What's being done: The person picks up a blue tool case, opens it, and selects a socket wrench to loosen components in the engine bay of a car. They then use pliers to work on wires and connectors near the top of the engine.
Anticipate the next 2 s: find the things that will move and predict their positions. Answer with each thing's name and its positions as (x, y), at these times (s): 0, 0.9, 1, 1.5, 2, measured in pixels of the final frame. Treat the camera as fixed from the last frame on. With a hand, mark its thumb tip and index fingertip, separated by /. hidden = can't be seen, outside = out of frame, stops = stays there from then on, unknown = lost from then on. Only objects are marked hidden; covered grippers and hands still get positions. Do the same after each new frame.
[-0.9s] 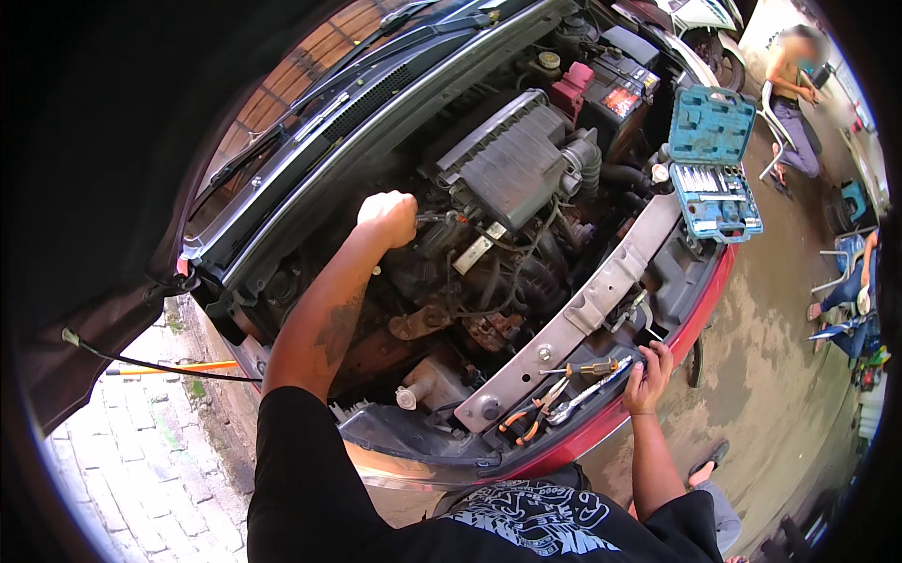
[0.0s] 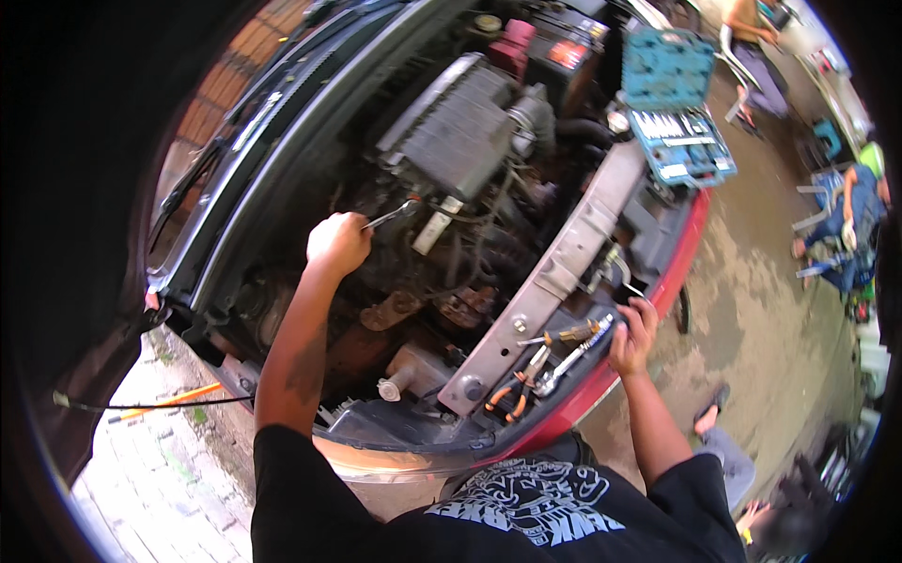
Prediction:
metal socket ratchet wrench: (386, 217) (524, 378) (514, 386) stops
left hand: (372, 232)/(366, 234) (516, 411)/(513, 390) (521, 416)/(516, 394) (515, 451)/(511, 436) (516, 449)/(516, 432)
right hand: (621, 327)/(623, 310) (628, 356)/(637, 341) (630, 389)/(639, 374) (620, 481)/(616, 482) (640, 452)/(638, 451)

